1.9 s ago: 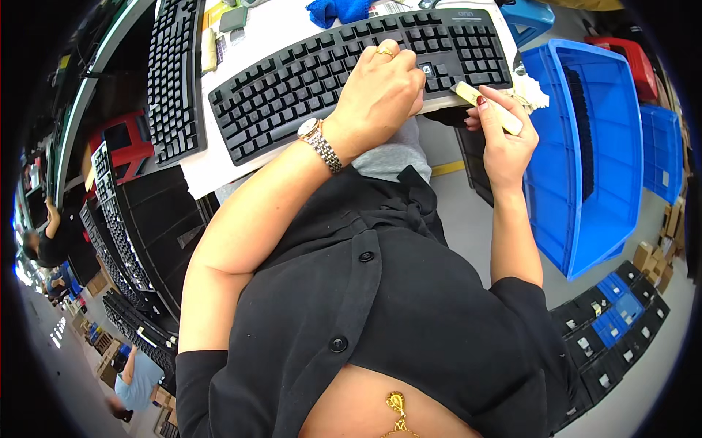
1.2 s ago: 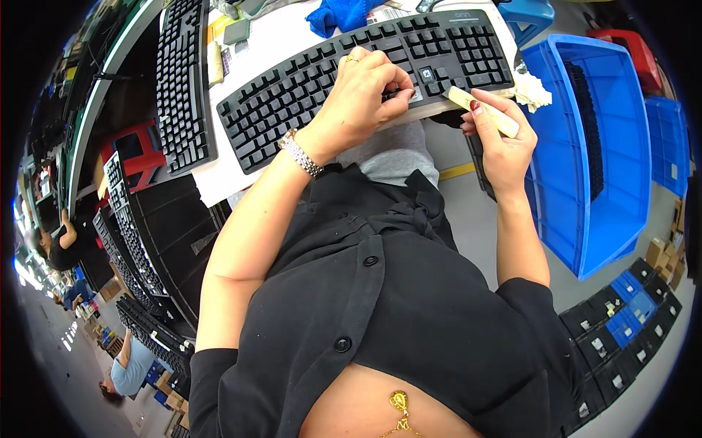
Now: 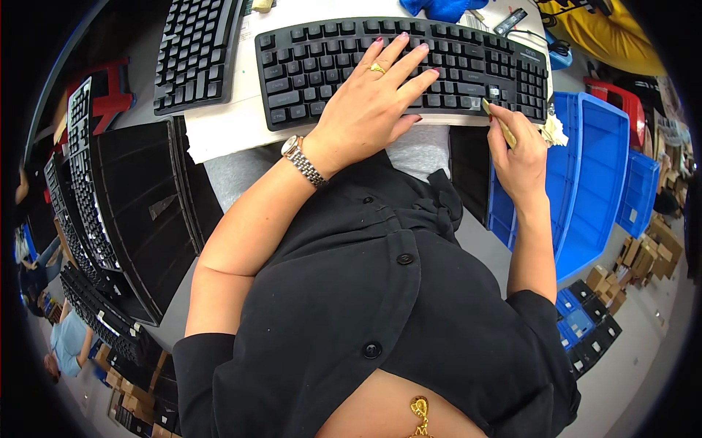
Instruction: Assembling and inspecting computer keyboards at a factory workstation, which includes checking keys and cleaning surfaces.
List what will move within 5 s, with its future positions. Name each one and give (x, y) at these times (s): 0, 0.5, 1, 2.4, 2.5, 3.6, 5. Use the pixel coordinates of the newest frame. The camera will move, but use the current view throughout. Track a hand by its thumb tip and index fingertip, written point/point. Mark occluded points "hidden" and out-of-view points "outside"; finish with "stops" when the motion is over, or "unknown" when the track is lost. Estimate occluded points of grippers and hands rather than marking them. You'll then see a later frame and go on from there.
small yellowish flat hand tool: (500, 123) (506, 122) (502, 123) (593, 108) (595, 108) (494, 9) (494, 9)
left hand: (412, 113)/(435, 76) (411, 111)/(433, 75) (411, 112)/(434, 74) (395, 122)/(411, 72) (371, 120)/(378, 64) unknown
right hand: (495, 124)/(491, 108) (501, 125)/(501, 110) (496, 122)/(494, 109) (593, 107)/(587, 91) (594, 108)/(589, 91) (512, 30)/(510, 16) (479, 105)/(461, 88)

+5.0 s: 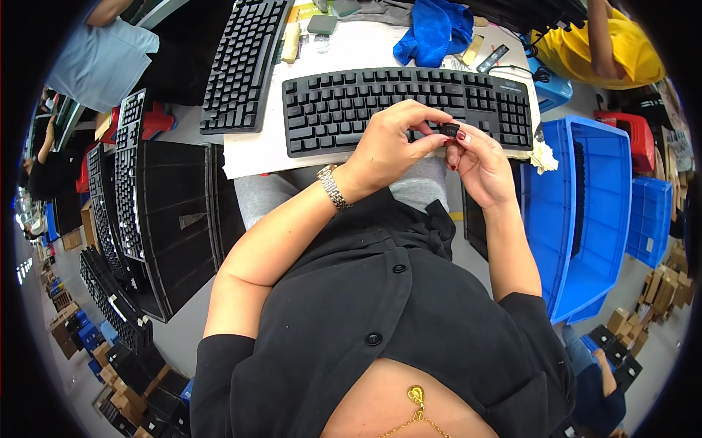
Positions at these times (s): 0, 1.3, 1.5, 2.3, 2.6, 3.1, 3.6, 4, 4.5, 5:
black keycap: (449, 129) (415, 103) (404, 100) (394, 97) (392, 98) (386, 99) (377, 91) (374, 91) (377, 88) (318, 83)
left hand: (439, 143)/(447, 123) (407, 120)/(409, 96) (397, 116)/(399, 92) (388, 113)/(389, 92) (386, 113)/(386, 97) (382, 115)/(381, 102) (370, 105)/(371, 82) (367, 108)/(369, 82) (368, 105)/(371, 83) (315, 97)/(316, 85)
right hand: (461, 136)/(445, 123) (425, 118)/(419, 94) (414, 114)/(408, 90) (405, 110)/(396, 87) (402, 109)/(391, 87) (394, 109)/(384, 89) (386, 107)/(379, 84) (385, 106)/(378, 83) (386, 104)/(380, 84) (388, 95)/(380, 79)

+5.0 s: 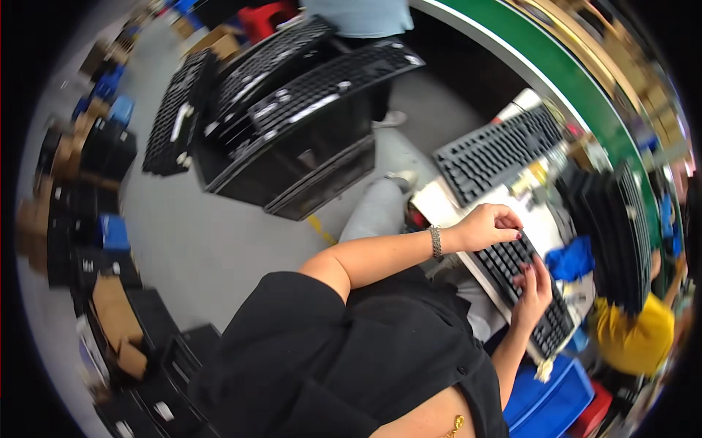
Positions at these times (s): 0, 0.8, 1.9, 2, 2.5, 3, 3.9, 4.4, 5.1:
blue cleaning cloth: (570, 260) (570, 260) (570, 260) (570, 260) (571, 233) (569, 241) stops
metal tweezers: hidden hidden hidden hidden hidden hidden (411, 65) (390, 61) (395, 68)
left hand: (511, 235)/(516, 229) (222, 132)/(222, 122) (220, 126)/(222, 125) (221, 126)/(223, 126) (229, 124)/(231, 126) (235, 130)/(235, 133) (373, 92)/(365, 69) (372, 95)/(365, 72) (375, 87)/(371, 76)
right hand: (530, 270)/(532, 257) (558, 271)/(558, 260) (588, 306)/(587, 302) (581, 296)/(580, 293) (575, 255)/(571, 249) (578, 280)/(579, 276) (410, 62)/(408, 64) (383, 65)/(381, 66) (389, 68)/(385, 72)

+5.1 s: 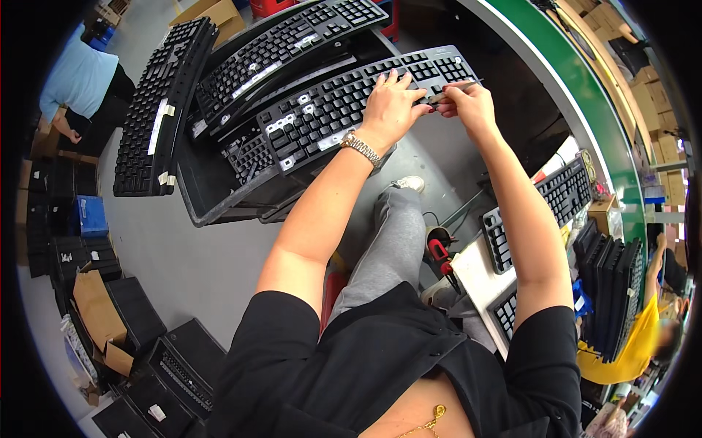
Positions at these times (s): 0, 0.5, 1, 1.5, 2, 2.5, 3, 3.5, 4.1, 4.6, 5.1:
black keycap: (427, 101) (430, 101) (524, 218) (535, 339) (524, 351) (517, 351) (522, 362) (513, 354) (511, 347) stops
metal tweezers: (454, 91) (453, 100) (551, 244) (545, 365) (531, 375) hidden hidden hidden hidden (503, 377) hidden
left hand: (425, 109)/(421, 91) (424, 106)/(421, 89) (518, 225)/(523, 218) (538, 340)/(542, 340) (522, 356)/(533, 355) (517, 357)/(527, 356) (510, 357)/(526, 355) (505, 350)/(525, 350) (506, 350)/(526, 350) (505, 350)/(525, 351) (509, 344)/(530, 342)
right hand: (447, 90)/(441, 92) (455, 97)/(447, 99) (529, 245)/(529, 225) (531, 349)/(543, 339) (521, 363)/(533, 356) (516, 367)/(529, 358) (523, 371)/(529, 366) (518, 367)/(524, 361) (516, 367)/(525, 360) (515, 377)/(525, 366) (538, 367)/(547, 354)

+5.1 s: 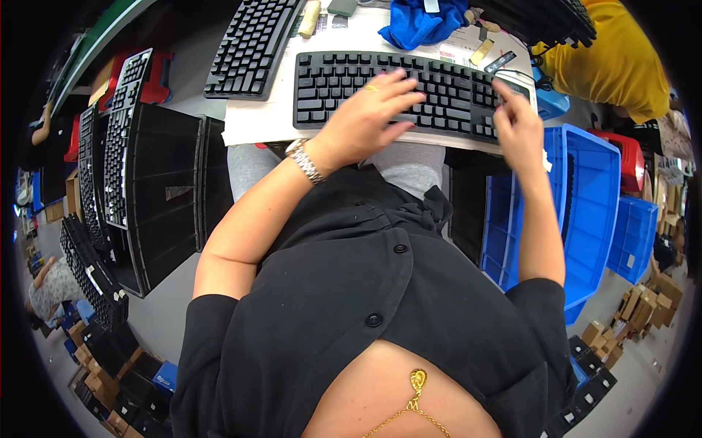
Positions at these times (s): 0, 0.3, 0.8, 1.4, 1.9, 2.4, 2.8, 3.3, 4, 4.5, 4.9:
black wired keyboard: (419, 96) (419, 96) (419, 96) (419, 96) (422, 95) (430, 78) (423, 59) (413, 60) (430, 59) (419, 69) (415, 74)
left hand: (404, 125)/(420, 96) (325, 120)/(317, 86) (333, 136)/(320, 86) (334, 142)/(325, 87) (342, 135)/(313, 75) (314, 77)/(301, 31) (321, 31)/(312, 29) (328, 21)/(321, 42) (299, 40)/(305, 48) (291, 51)/(300, 61) (290, 55)/(295, 68)
right hand: (499, 113)/(490, 90) (524, 54)/(525, 39) (536, 87)/(536, 82) (549, 78)/(558, 77) (526, 98)/(529, 119) (538, 93)/(541, 114) (547, 75)/(539, 88) (525, 70)/(522, 85) (548, 75)/(550, 92) stops

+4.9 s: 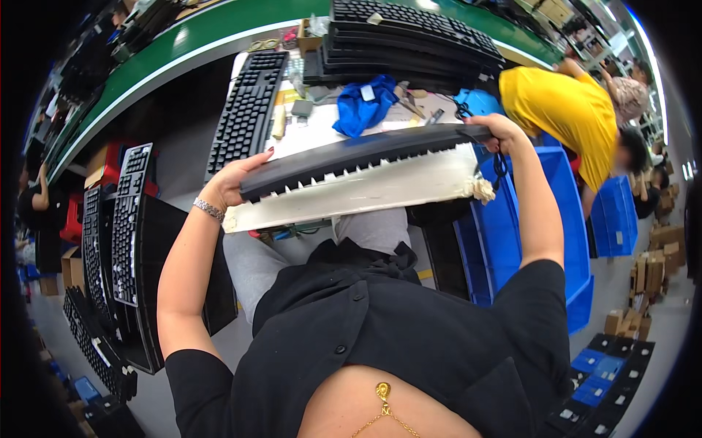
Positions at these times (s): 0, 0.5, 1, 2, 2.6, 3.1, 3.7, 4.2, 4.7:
black wired keyboard: (364, 155) (274, 156) outside (282, 3) stops
black keyboard: (248, 112) (248, 112) (248, 112) (248, 112) (243, 120) (221, 119) (171, 198) (147, 246) hidden
left hand: (269, 157)/(273, 167) (182, 286)/(186, 269) (191, 10)/outside (227, 43)/(221, 33) (219, 184)/(234, 192) (209, 160)/(209, 156) (176, 256)/(171, 242) (152, 323)/(147, 305) (226, 251)/(230, 245)
right hand: (470, 117)/(480, 131) (383, 37)/(410, 51) outside (417, 171)/(417, 165) (266, 193)/(273, 171) (278, 197)/(273, 193) (254, 175)/(250, 182) (198, 180)/(197, 187) unknown

